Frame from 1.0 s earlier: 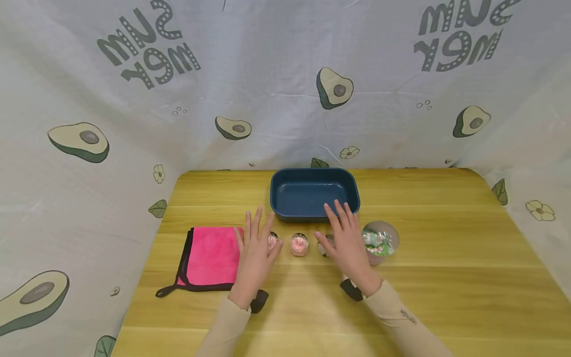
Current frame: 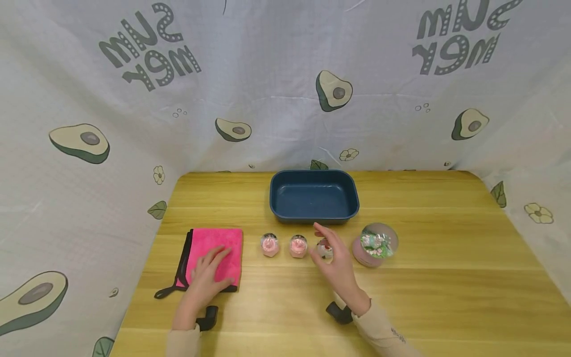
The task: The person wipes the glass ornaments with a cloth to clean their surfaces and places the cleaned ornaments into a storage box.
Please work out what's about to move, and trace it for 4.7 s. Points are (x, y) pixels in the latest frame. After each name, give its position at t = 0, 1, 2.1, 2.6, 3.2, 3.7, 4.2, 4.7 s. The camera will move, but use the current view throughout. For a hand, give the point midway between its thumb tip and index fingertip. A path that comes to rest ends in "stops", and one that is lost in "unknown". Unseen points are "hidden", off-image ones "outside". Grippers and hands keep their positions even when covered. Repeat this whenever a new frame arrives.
pink cloth with black trim: (211, 259) (211, 259) (216, 262) (219, 261) (221, 260) (235, 254) (259, 252) (268, 250)
small glass globe with pink base: (270, 244) (270, 244) (269, 243) (268, 243) (266, 246) (273, 248) (302, 241) (316, 241)
left hand: (242, 265) (235, 258) (236, 261) (229, 254) (225, 252) (237, 248) (256, 249) (267, 247)
right hand: (322, 239) (285, 255) (279, 242) (276, 243) (273, 247) (280, 248) (310, 242) (330, 244)

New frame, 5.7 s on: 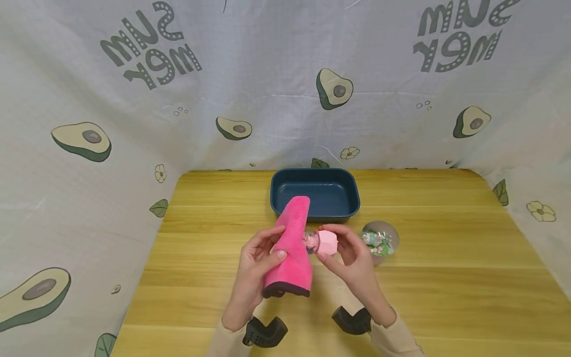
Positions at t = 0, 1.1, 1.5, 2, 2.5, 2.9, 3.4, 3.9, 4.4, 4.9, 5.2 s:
pink cloth with black trim: (289, 251) (297, 259) (297, 261) (292, 260) stops
small glass globe with pink base: (319, 242) (309, 250) (310, 253) (305, 251) (303, 255) (305, 250) (302, 252) stops
left hand: (295, 241) (313, 246) (315, 251) (306, 248) (303, 247) (307, 249) (299, 245) (305, 250) (302, 246) stops
right hand: (333, 244) (329, 261) (331, 260) (323, 255) (322, 262) (322, 253) (318, 262) (323, 254) (319, 261) (321, 254) (318, 263)

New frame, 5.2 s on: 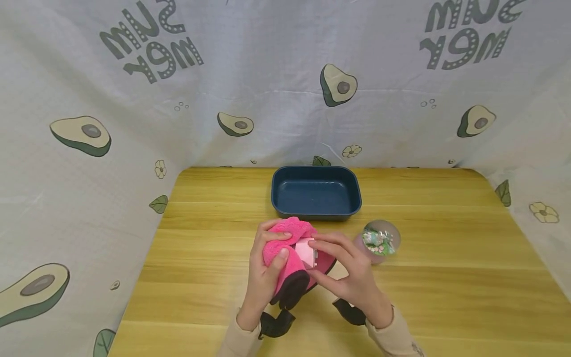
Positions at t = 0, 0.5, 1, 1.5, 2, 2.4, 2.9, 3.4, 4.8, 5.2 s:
right hand: (321, 262) (325, 253) (324, 257) (326, 257) (321, 257) (323, 264) (326, 250) (322, 261) (319, 258) (325, 254)

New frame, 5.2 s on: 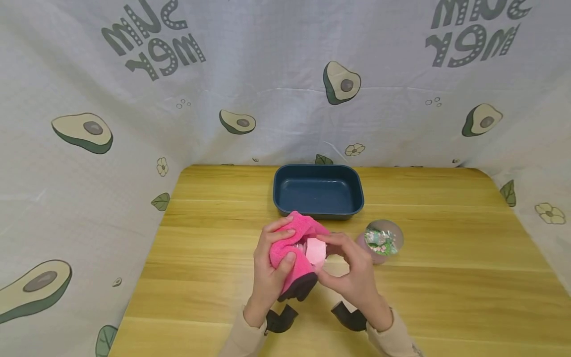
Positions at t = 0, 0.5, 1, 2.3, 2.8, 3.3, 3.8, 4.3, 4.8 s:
small glass globe with pink base: (310, 250) (317, 244) (331, 245) (324, 246) (311, 254) (317, 254) (310, 251) (317, 252) (312, 252)
left hand: (306, 244) (296, 240) (298, 241) (307, 242) (309, 242) (315, 255) (306, 245) (314, 251) (308, 245)
right hand: (327, 254) (338, 250) (342, 248) (341, 246) (329, 266) (336, 256) (328, 261) (336, 253) (329, 259)

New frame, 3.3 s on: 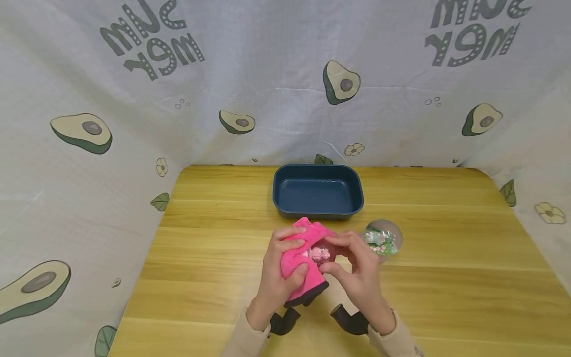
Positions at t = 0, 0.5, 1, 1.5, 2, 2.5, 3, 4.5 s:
left hand: (314, 255) (305, 245) (313, 252) (307, 245) (313, 252) (306, 245) (312, 250) (304, 245)

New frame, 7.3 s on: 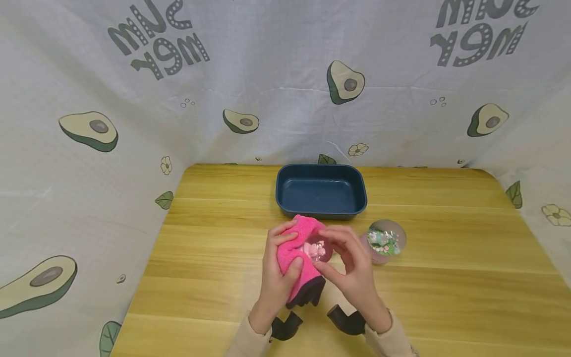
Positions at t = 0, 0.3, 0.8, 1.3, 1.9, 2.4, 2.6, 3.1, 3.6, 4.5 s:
pink cloth with black trim: (300, 260) (298, 260) (286, 259) (264, 258) (256, 266) (257, 268) stops
small glass globe with pink base: (315, 249) (317, 248) (316, 252) (320, 228) (313, 187) (303, 171) (299, 173) (296, 174) (295, 176) (293, 180)
left hand: (312, 247) (309, 246) (295, 245) (267, 245) (258, 252) unknown
right hand: (329, 250) (332, 246) (328, 247) (330, 221) (324, 177) (315, 161) (310, 163) (306, 165) (305, 168) (303, 173)

